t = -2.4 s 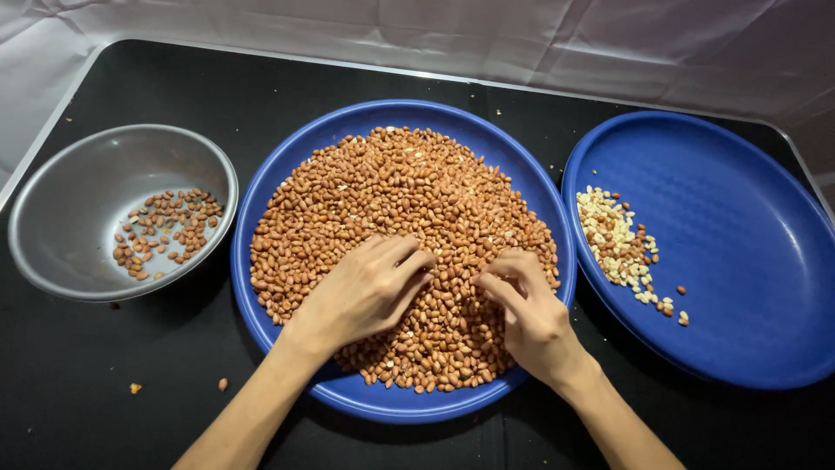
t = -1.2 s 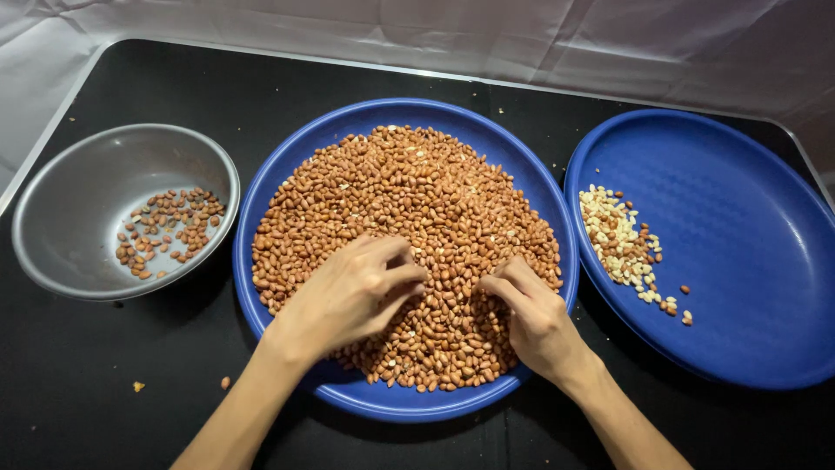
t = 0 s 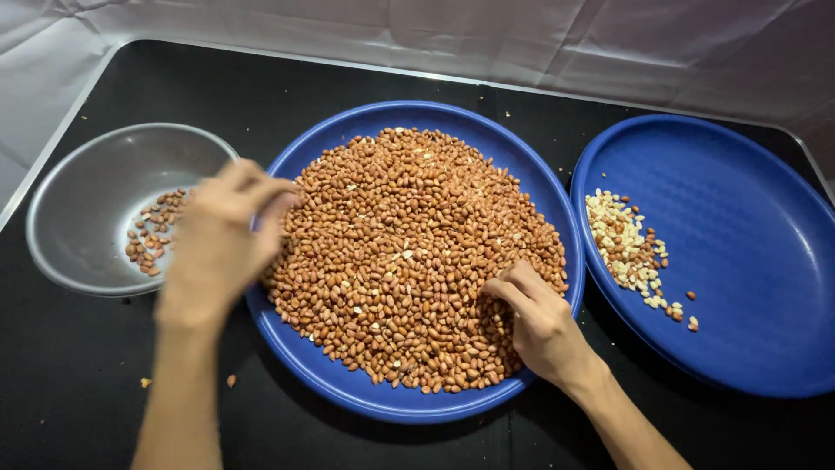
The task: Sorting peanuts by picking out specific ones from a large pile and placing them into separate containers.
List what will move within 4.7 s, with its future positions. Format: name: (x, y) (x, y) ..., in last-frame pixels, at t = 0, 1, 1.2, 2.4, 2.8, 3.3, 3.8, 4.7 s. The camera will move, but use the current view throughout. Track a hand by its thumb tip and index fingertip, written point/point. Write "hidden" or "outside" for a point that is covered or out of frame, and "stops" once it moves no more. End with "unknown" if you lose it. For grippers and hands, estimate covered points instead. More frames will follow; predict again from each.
left hand: (292, 201)/(297, 191) (432, 287)/(445, 272) (438, 285)/(442, 273) (360, 244)/(365, 236) (388, 279)/(383, 271) (377, 298)/(382, 296) (382, 282)/(384, 277) (399, 278)/(407, 265)
right hand: (513, 291)/(487, 291) (509, 292)/(486, 290) (508, 292)/(488, 288) (505, 292)/(493, 266) (495, 301)/(504, 261) (510, 280)/(497, 272) (645, 235)/(613, 224) (497, 290)/(491, 288)

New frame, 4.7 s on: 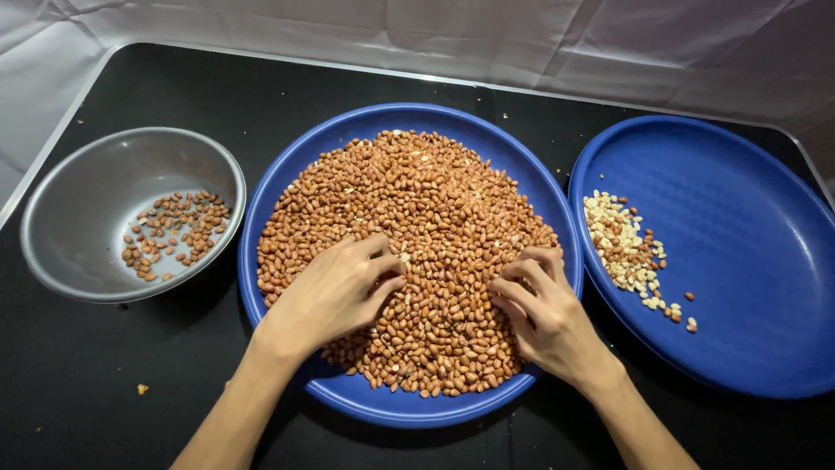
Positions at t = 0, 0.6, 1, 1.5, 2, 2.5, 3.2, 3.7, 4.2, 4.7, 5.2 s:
left hand: (398, 281)/(405, 269) (419, 290)/(429, 278) (398, 295)/(433, 278) (417, 304)/(429, 295) (413, 310)/(433, 292) (420, 278)/(425, 267) (403, 264)/(419, 253) (384, 240)/(388, 233) (381, 232)/(384, 224) (368, 239)/(365, 232) (369, 243)/(372, 238)
right hand: (496, 293)/(490, 291) (494, 293)/(491, 298) (496, 292)/(489, 295) (494, 313)/(481, 307) (503, 302)/(493, 294) (633, 228)/(628, 217) (531, 262)/(509, 235) (529, 262)/(515, 256) (531, 260)/(519, 258) (532, 263)/(518, 257) (528, 258)/(511, 252)

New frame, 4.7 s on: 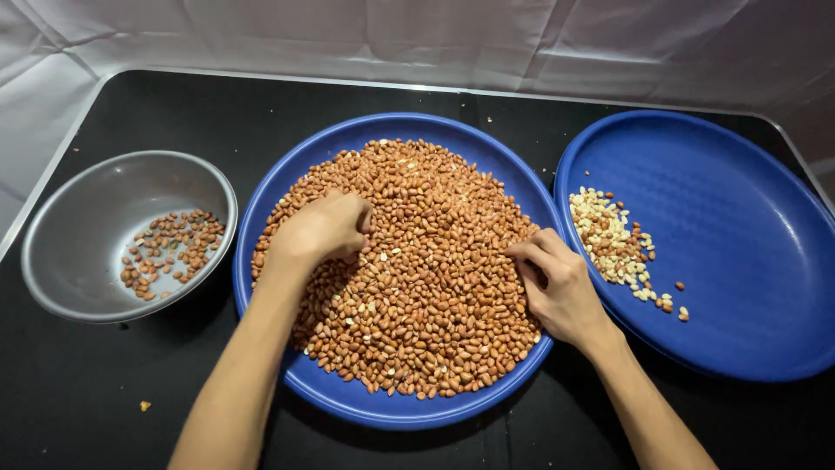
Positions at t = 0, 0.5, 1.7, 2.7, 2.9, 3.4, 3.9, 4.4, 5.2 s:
handful of red-skinned peanuts: hidden hidden hidden (417, 221) (405, 241) hidden hidden hidden hidden
left hand: (361, 247)/(357, 240) (361, 251)/(365, 246) (366, 194)/(359, 198) (391, 175)/(394, 173) (400, 202)/(407, 188) (406, 212)/(416, 209) (392, 208)/(403, 178) (407, 200)/(428, 163) (335, 233)/(345, 221)
right hand: (520, 261)/(505, 256) (515, 257)/(498, 251) (609, 203)/(585, 198) (468, 233)/(420, 205) (440, 229)/(402, 205) (452, 220)/(428, 213) (458, 223)/(441, 201) (433, 222)/(437, 218) (438, 230)/(432, 227)

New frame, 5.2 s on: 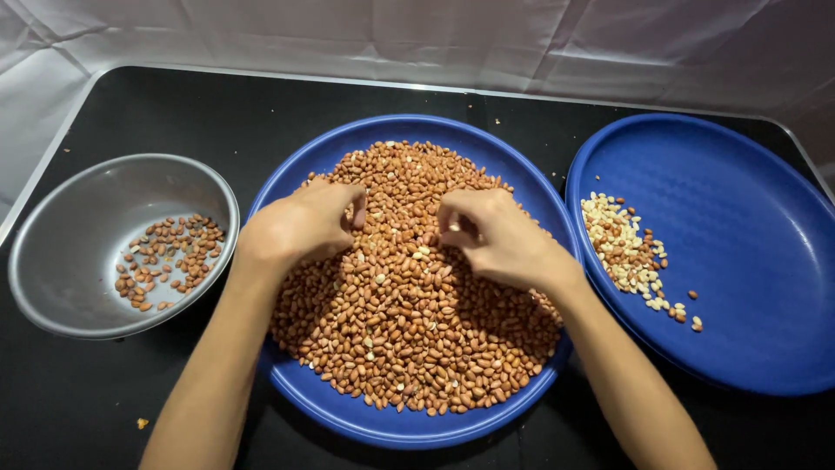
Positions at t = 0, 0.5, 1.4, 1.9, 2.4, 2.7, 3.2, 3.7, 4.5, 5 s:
pale peeled peanut: (421, 251) (417, 254) (447, 231) (543, 196) hidden hidden hidden hidden hidden hidden
left hand: (341, 241)/(351, 228) (363, 212)/(379, 203) (364, 214)/(374, 206) (367, 198)/(370, 218) (346, 205)/(364, 216) (346, 208)/(365, 213) (376, 216)/(381, 218) (373, 241)/(364, 247) (371, 207)/(374, 209) (352, 212)/(366, 227)
right hand: (451, 239)/(444, 237) (445, 253)/(413, 249) (452, 231)/(448, 234) (544, 200)/(555, 206) (646, 210)/(629, 217) (651, 210)/(629, 220) (546, 210)/(519, 221) (535, 220)/(504, 216) (551, 208)/(538, 199) (632, 186)/(624, 178)

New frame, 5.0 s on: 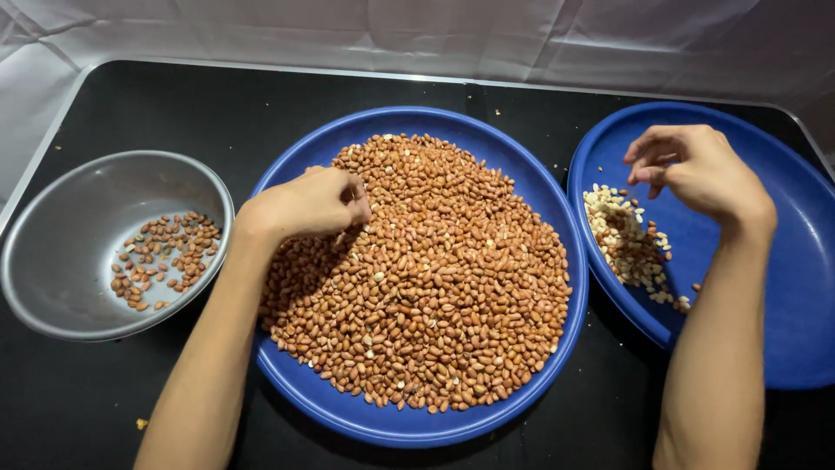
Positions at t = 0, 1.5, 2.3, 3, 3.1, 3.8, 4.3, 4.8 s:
pale peeled peanut: hidden hidden hidden (505, 209) (500, 211) (544, 190) hidden hidden
left hand: (351, 207)/(365, 223) (395, 207)/(393, 197) (388, 188)/(387, 202) (388, 202)/(391, 207) (389, 209)/(389, 214) (441, 230)/(436, 230) (504, 280)/(516, 270) (508, 308)/(532, 306)
right hand: (637, 178)/(629, 170) (456, 242)/(453, 236) (477, 216)/(476, 218) (506, 211)/(500, 212) (501, 215)/(495, 213) (544, 195)/(547, 195) (628, 179)/(625, 177) (561, 194)/(555, 190)

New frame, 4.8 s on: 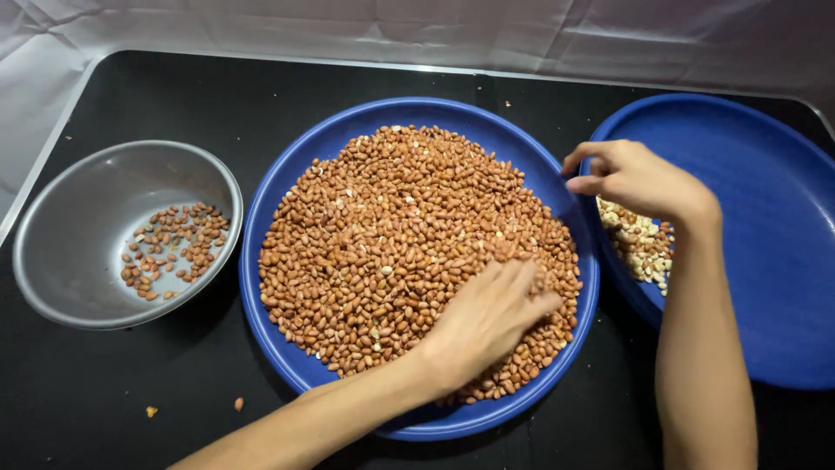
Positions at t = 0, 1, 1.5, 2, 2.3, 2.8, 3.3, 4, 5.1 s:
handful of red-skinned peanuts: hidden hidden hidden (426, 204) (436, 241) hidden hidden hidden hidden
left hand: (515, 303)/(540, 302) (377, 183)/(368, 155) (357, 189)/(347, 160) (379, 210)/(395, 191) (412, 224)/(427, 196) (378, 225)/(399, 191) (381, 252)/(376, 254) (356, 257)/(362, 260) (376, 188)/(377, 189)
right hand: (571, 187)/(564, 183) (471, 269)/(482, 256) (483, 208)/(470, 182) (488, 228)/(461, 218) (484, 245)/(438, 236) (496, 229)/(454, 218) (458, 241)/(443, 234) (542, 211)/(517, 208) (492, 223)/(431, 199)

